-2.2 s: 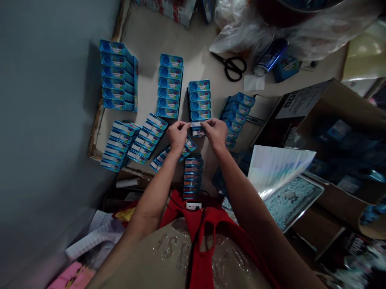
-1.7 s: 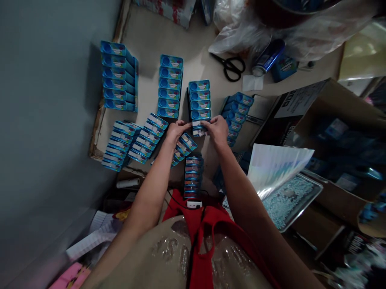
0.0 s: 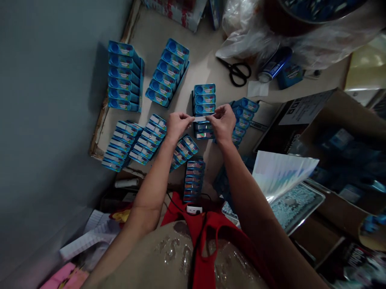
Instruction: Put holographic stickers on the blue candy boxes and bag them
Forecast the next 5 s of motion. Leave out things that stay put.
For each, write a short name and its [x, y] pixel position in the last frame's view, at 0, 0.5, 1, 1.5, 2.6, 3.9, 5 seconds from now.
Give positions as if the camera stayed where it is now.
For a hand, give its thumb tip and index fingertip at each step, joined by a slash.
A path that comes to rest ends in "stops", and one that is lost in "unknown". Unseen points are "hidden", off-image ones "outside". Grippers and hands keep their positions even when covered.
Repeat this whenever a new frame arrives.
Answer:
holographic sticker sheet: [280, 173] [280, 173] [280, 173] [273, 187] [277, 181] [291, 178] [275, 167]
right hand: [208, 115]/[215, 113] [208, 115]/[217, 113] [219, 116]/[218, 110] [299, 160]/[294, 151] [276, 169]/[272, 164] [303, 174]/[300, 175] [246, 123]/[245, 126]

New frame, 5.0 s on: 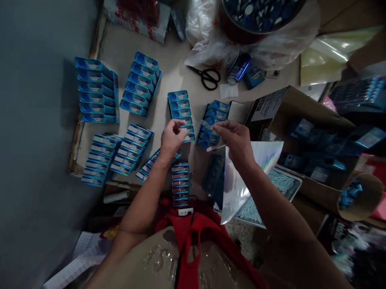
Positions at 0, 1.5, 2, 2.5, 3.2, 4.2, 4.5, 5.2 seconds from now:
holographic sticker strip: [207, 125] [176, 116] [179, 116] stops
holographic sticker strip: [214, 148] hidden hidden [181, 115] [172, 107] [176, 104] stops
left hand: [187, 133]/[187, 127] [171, 114]/[171, 117] [175, 113]/[173, 114] [181, 117]/[180, 118] [169, 104]/[166, 109] [167, 99]/[167, 108] [177, 99]/[175, 99] [242, 138]/[243, 140]
right hand: [213, 127]/[214, 129] [182, 113]/[183, 115] unknown

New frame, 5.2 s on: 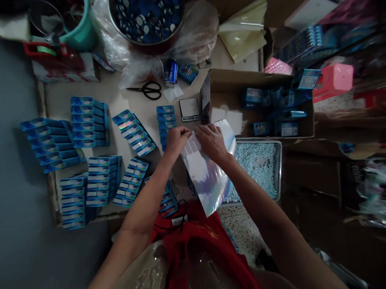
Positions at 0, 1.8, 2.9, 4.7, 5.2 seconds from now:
holographic sticker sheet: [208, 169] [203, 160] stops
left hand: [191, 133]/[192, 135] [113, 126]/[114, 127] [121, 124]/[122, 127] [156, 113]/[156, 116] [156, 119]/[155, 117]
right hand: [198, 137]/[193, 130] [123, 121]/[128, 123] [123, 119]/[132, 119] [165, 110]/[170, 107] [168, 107]/[174, 111]

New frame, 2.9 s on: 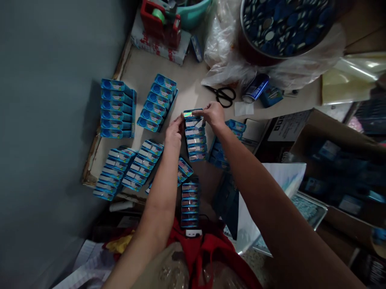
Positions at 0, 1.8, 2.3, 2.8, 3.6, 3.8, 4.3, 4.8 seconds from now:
holographic sticker sheet: [268, 197] [268, 197] [268, 197] [268, 197] [276, 209] [276, 211] [273, 211] [288, 210]
holographic sticker strip: [189, 114] [196, 110] stops
holographic sticker strip: hidden [232, 120] [231, 121] [241, 120] stops
left hand: [186, 112]/[185, 116] [226, 119]/[223, 121] [221, 123]/[219, 120] [223, 132]/[219, 131] [270, 161]/[270, 161] [267, 160]/[266, 160] stops
right hand: [193, 111]/[201, 114] [238, 121]/[246, 120] [241, 118]/[243, 124] [303, 155]/[306, 155] [285, 167]/[279, 157] [291, 167]/[290, 154] [280, 171]/[273, 159] [313, 199]/[300, 204]

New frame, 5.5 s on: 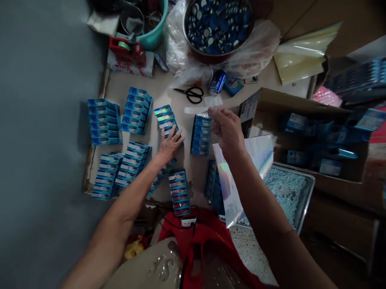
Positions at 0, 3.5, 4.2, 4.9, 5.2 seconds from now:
left hand: [174, 145]/[185, 139] [199, 128]/[198, 128] [195, 127]/[194, 127] stops

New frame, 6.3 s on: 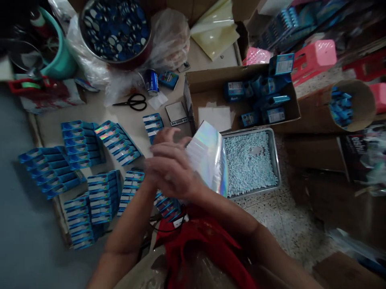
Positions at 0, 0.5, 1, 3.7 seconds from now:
holographic sticker sheet: [208, 157] [207, 167] [205, 170] [210, 163]
left hand: [183, 137]/[178, 134] [193, 137]/[195, 139] [194, 137]/[196, 139] [150, 157]/[153, 160]
right hand: [159, 168]/[150, 157] [207, 127]/[204, 118] [208, 144]/[203, 142] [157, 143]/[166, 145]

